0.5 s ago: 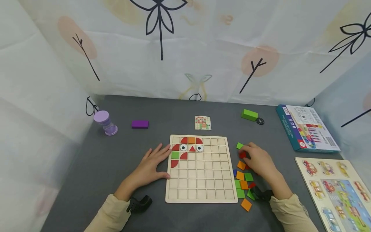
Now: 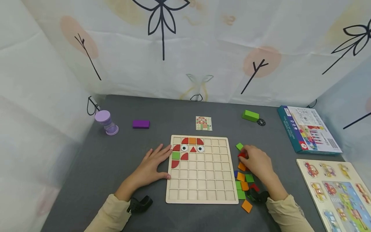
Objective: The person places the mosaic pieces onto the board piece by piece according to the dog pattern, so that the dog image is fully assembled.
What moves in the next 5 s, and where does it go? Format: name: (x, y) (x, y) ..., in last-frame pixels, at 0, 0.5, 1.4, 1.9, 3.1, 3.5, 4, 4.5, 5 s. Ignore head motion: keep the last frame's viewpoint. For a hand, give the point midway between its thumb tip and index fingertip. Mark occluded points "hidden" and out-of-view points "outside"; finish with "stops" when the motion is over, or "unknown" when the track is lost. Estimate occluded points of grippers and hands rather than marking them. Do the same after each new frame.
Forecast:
red quarter-circle tile: (242, 155) (241, 156) (192, 163) (185, 164) stops
red quarter-circle tile: (265, 158) (265, 158) (265, 158) (265, 158) (265, 158) (265, 157) (261, 154) (210, 155) (200, 157)
right hand: (238, 157) (234, 157) (188, 165) (180, 166) (261, 157) (262, 160) (256, 156) (205, 157) (195, 158)

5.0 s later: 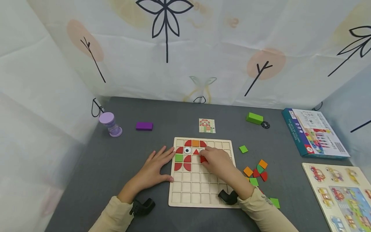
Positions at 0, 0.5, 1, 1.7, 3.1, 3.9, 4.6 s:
red quarter-circle tile: (264, 176) (264, 176) (264, 176) (265, 177) (204, 168) stops
orange square tile: (248, 171) (248, 171) (248, 171) (248, 171) (248, 171) (248, 171) (239, 165)
right hand: (198, 160) (232, 162) (260, 177) (259, 181) (200, 170) (246, 166) (233, 168)

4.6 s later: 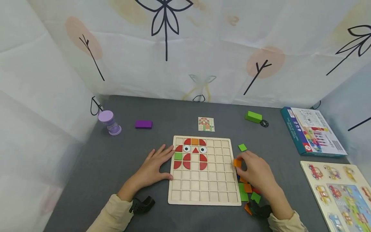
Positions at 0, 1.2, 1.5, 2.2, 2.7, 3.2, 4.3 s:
orange square tile: (238, 164) (195, 165) stops
light green square tile: (253, 180) (253, 180) (253, 180) (253, 180) (253, 180) (253, 180) (196, 174)
right hand: (233, 166) (204, 164) (238, 160) (257, 168) (256, 169) (248, 182) (190, 177)

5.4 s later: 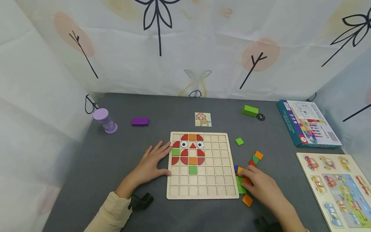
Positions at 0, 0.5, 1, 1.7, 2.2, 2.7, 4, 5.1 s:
light green square tile: (239, 180) (240, 179) (230, 177) (193, 179) stops
light green square tile: (242, 189) (242, 189) (242, 189) (242, 189) (242, 189) (242, 189) (193, 190) (194, 190)
right hand: (236, 183) (237, 182) (225, 180) (190, 183) (226, 183) (237, 193) (188, 193) (237, 169)

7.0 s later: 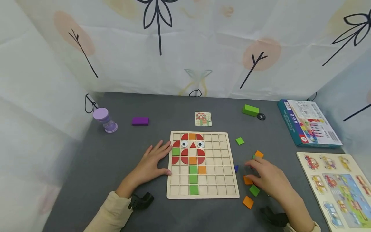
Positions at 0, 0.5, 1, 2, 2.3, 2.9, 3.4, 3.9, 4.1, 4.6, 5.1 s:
orange square tile: (248, 180) (247, 177) (209, 178) (203, 180) stops
orange square tile: (248, 202) (248, 202) (248, 202) (248, 202) (248, 202) (249, 201) (221, 171) (210, 169) stops
right hand: (241, 174) (240, 180) (204, 180) (209, 182) (234, 193) (242, 205) (215, 175) (204, 172) (204, 172) (220, 163) (255, 157)

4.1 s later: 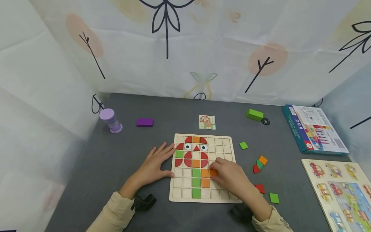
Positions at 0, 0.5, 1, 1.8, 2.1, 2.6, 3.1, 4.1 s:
orange square tile: (263, 160) (263, 160) (263, 160) (226, 172) (216, 185) stops
right hand: (208, 175) (224, 166) (258, 161) (223, 174) (212, 186) (212, 186) (241, 162) (249, 163)

